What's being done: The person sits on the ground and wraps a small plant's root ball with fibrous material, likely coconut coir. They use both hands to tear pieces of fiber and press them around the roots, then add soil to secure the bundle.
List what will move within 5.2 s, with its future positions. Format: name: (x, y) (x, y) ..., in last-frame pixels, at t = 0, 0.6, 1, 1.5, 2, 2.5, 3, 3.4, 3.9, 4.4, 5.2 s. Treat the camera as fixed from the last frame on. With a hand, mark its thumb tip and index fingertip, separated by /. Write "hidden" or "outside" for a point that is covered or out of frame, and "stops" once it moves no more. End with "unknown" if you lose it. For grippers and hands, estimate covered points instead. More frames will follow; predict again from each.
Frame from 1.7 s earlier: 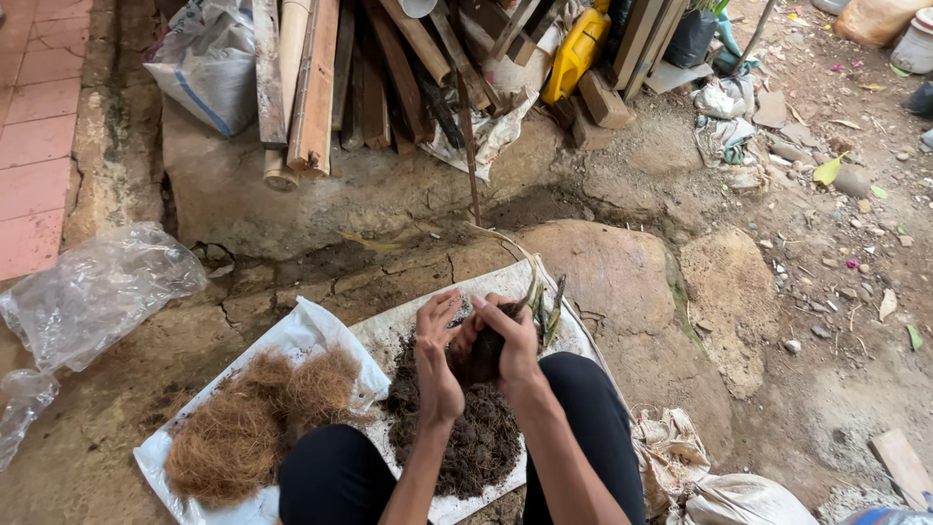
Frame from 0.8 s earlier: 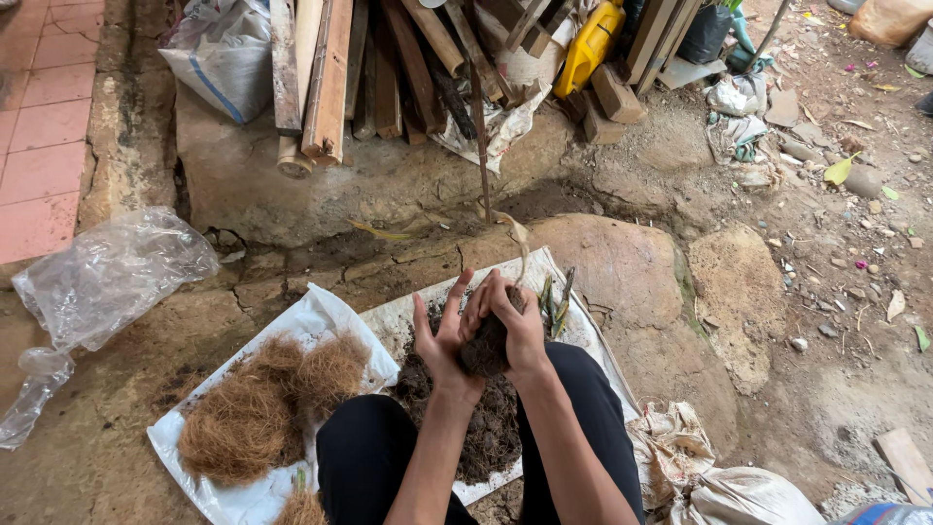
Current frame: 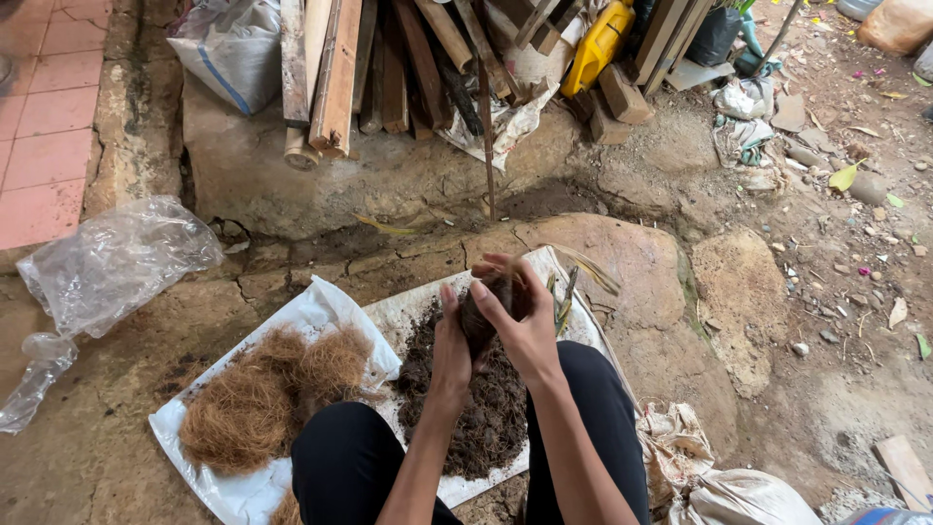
small plant with a dark soil root ball and dry leaf: (487, 308) (546, 328) (549, 335) (555, 332) (543, 348) (538, 349) (546, 347) (541, 338) (539, 336) (536, 336) (530, 327)
left hand: (446, 288)/(493, 327) (541, 377)/(515, 309) (551, 383)/(523, 325) (545, 365)/(536, 341) (529, 347)/(520, 341) (446, 332)/(448, 338) (457, 312)/(443, 293) (535, 370)/(517, 327) (530, 348)/(524, 339) (543, 373)/(548, 372) (523, 347)/(497, 310)
right hand: (479, 294)/(483, 272) (570, 265)/(566, 287) (593, 279)/(568, 293) (572, 289)/(548, 308) (553, 295)/(549, 321) (537, 296)/(540, 316) (559, 288)/(555, 311) (550, 282)/(547, 301) (531, 290)/(539, 311) (534, 284)/(543, 309) (532, 280)/(535, 297)

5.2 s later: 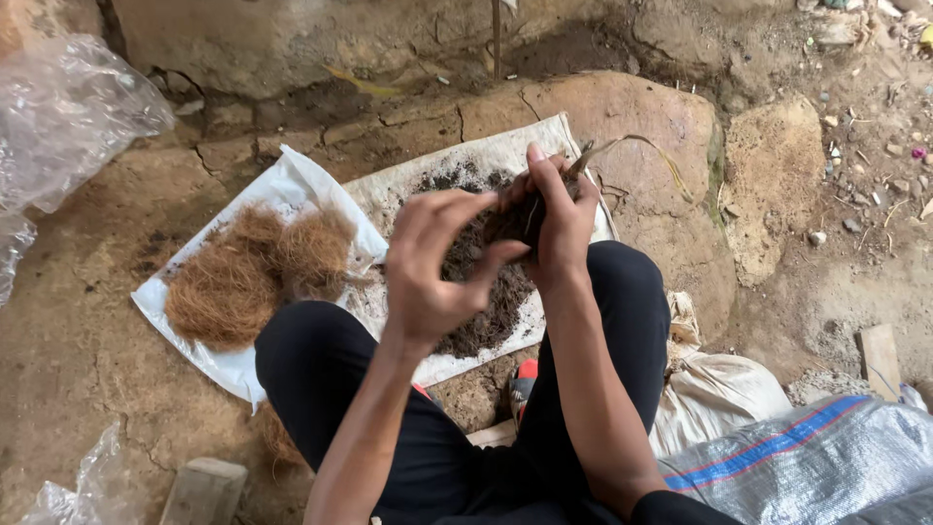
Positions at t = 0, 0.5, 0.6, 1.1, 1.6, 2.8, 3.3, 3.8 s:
small plant with a dark soil root ball and dry leaf: (526, 216) (514, 229) (514, 229) (504, 242) (520, 236) (536, 222) stops
left hand: (515, 243)/(485, 196) (498, 226)/(494, 214) (496, 226)/(492, 217) (481, 228)/(482, 225) (374, 215)/(382, 219) (511, 232)/(503, 223) (513, 244)/(512, 241) (374, 154)/(365, 122)
right hand: (535, 155)/(537, 178) (521, 162)/(514, 195) (524, 161)/(517, 197) (519, 175)/(501, 209) (567, 157)/(526, 203) (548, 156)/(539, 177) (545, 155)/(545, 179) (558, 153)/(554, 174)

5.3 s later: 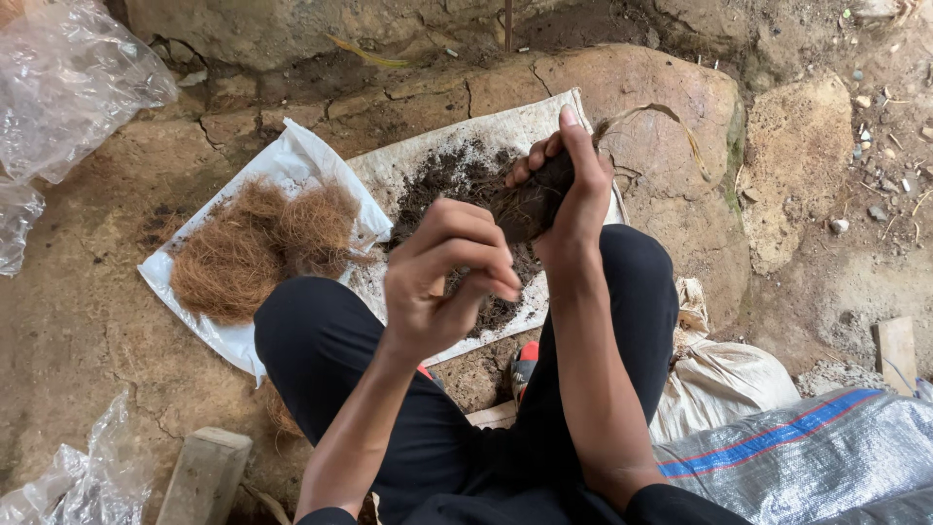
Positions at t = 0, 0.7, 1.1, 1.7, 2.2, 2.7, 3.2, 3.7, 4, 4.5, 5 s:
small plant with a dark soil root ball and dry leaf: (536, 198) (534, 195) (525, 207) (519, 207) (523, 197) (524, 194) (508, 193) (501, 176) (504, 180) (506, 189) (514, 176)
left hand: (521, 280)/(505, 279) (523, 231)/(519, 197) (512, 212)/(503, 201) (373, 157)/(362, 144) (517, 232)/(511, 196) (509, 211)/(500, 199) (432, 169)/(419, 157) (490, 203)/(480, 187) (488, 201)/(481, 192) (347, 141)/(318, 123) (495, 214)/(490, 198)
right hand: (569, 119)/(554, 152) (543, 131)/(534, 163) (536, 135)/(527, 160) (538, 134)/(527, 167) (588, 144)/(518, 172) (577, 146)/(513, 170) (592, 133)/(515, 144) (569, 132)/(491, 141) (536, 137)/(494, 150) (554, 130)/(515, 137) (559, 136)/(518, 134)

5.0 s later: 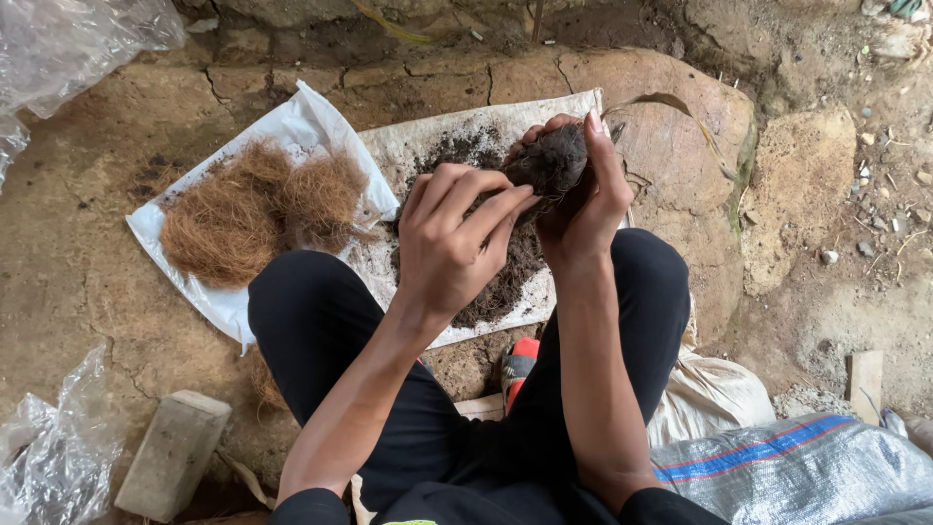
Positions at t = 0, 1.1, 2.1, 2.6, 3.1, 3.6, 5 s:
small plant with a dark soil root ball and dry leaf: (547, 168) (541, 192) (530, 184) (526, 192) (519, 199) (520, 192) (535, 222)
left hand: (524, 205)/(522, 187) (518, 209)/(518, 210) (463, 167)/(466, 163) (455, 165)/(460, 166) (466, 155)/(466, 146) (465, 147)/(466, 143) (493, 170)/(490, 116)
right hand: (600, 132)/(556, 124) (556, 124)/(543, 145) (493, 219)/(521, 138) (488, 230)/(517, 151) (511, 186)/(520, 145) (502, 210)/(518, 135) (566, 136)/(543, 164)

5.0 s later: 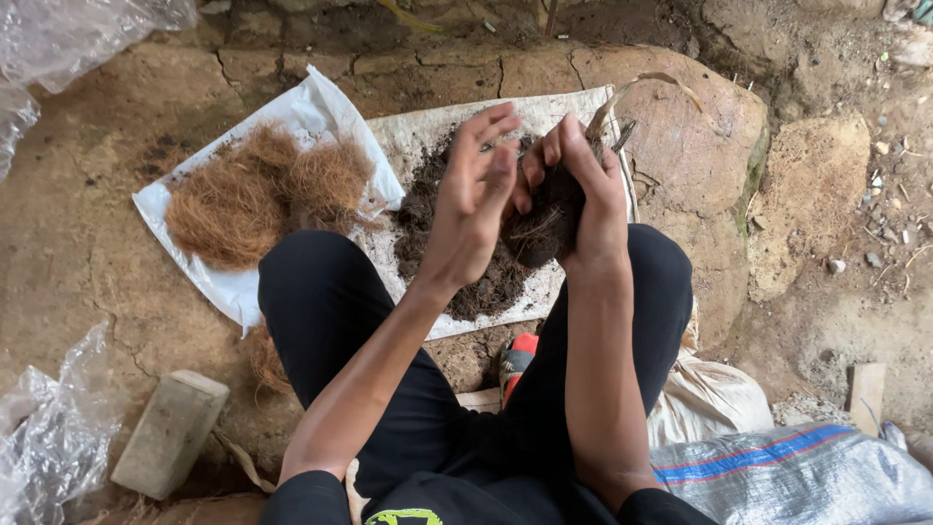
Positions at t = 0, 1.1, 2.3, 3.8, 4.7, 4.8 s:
small plant with a dark soil root ball and dry leaf: (544, 216) (458, 165) (447, 179) (506, 185) (538, 227) (542, 229)
left hand: (504, 161)/(502, 106) (448, 133)/(482, 145) (479, 146)/(465, 144) (542, 212)/(528, 171) (561, 218)/(567, 211) (565, 227)/(570, 210)
right hand: (579, 129)/(554, 157) (476, 203)/(501, 145) (474, 210)/(482, 173) (553, 149)/(546, 128) (556, 166)/(560, 168) (556, 164)/(561, 167)

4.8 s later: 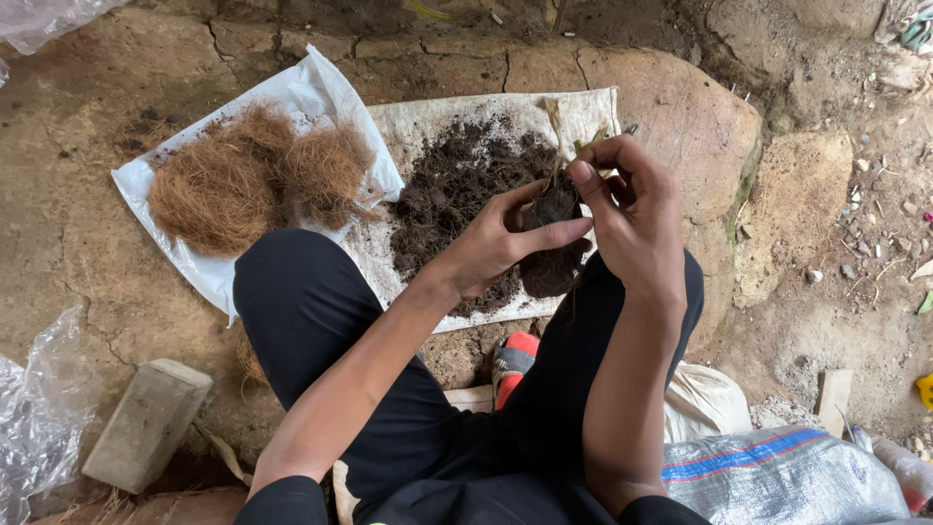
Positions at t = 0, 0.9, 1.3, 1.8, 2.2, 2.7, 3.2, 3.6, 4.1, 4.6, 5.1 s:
small plant with a dark soil root ball and dry leaf: (553, 236) (531, 223) (527, 213) (529, 221) (526, 227) (533, 253) (504, 252) (484, 233) (488, 227) (498, 230) (488, 221)
left hand: (579, 237)/(580, 218) (575, 231)/(564, 220) (561, 222)/(563, 214) (569, 234)/(562, 220) (558, 256)/(556, 242) (560, 294)/(562, 277) (551, 266)/(544, 258) (498, 190)/(519, 215) (441, 169)/(509, 200) (488, 165)/(510, 203) (478, 158)/(507, 172)
right hand: (570, 171)/(575, 174) (559, 174)/(562, 181) (564, 172)/(564, 180) (541, 225)/(545, 189) (545, 229)/(545, 206) (560, 262)/(527, 241) (548, 229)/(509, 205) (542, 201)/(521, 174) (513, 201)/(507, 152) (509, 194)/(504, 176) (493, 208)/(499, 170)

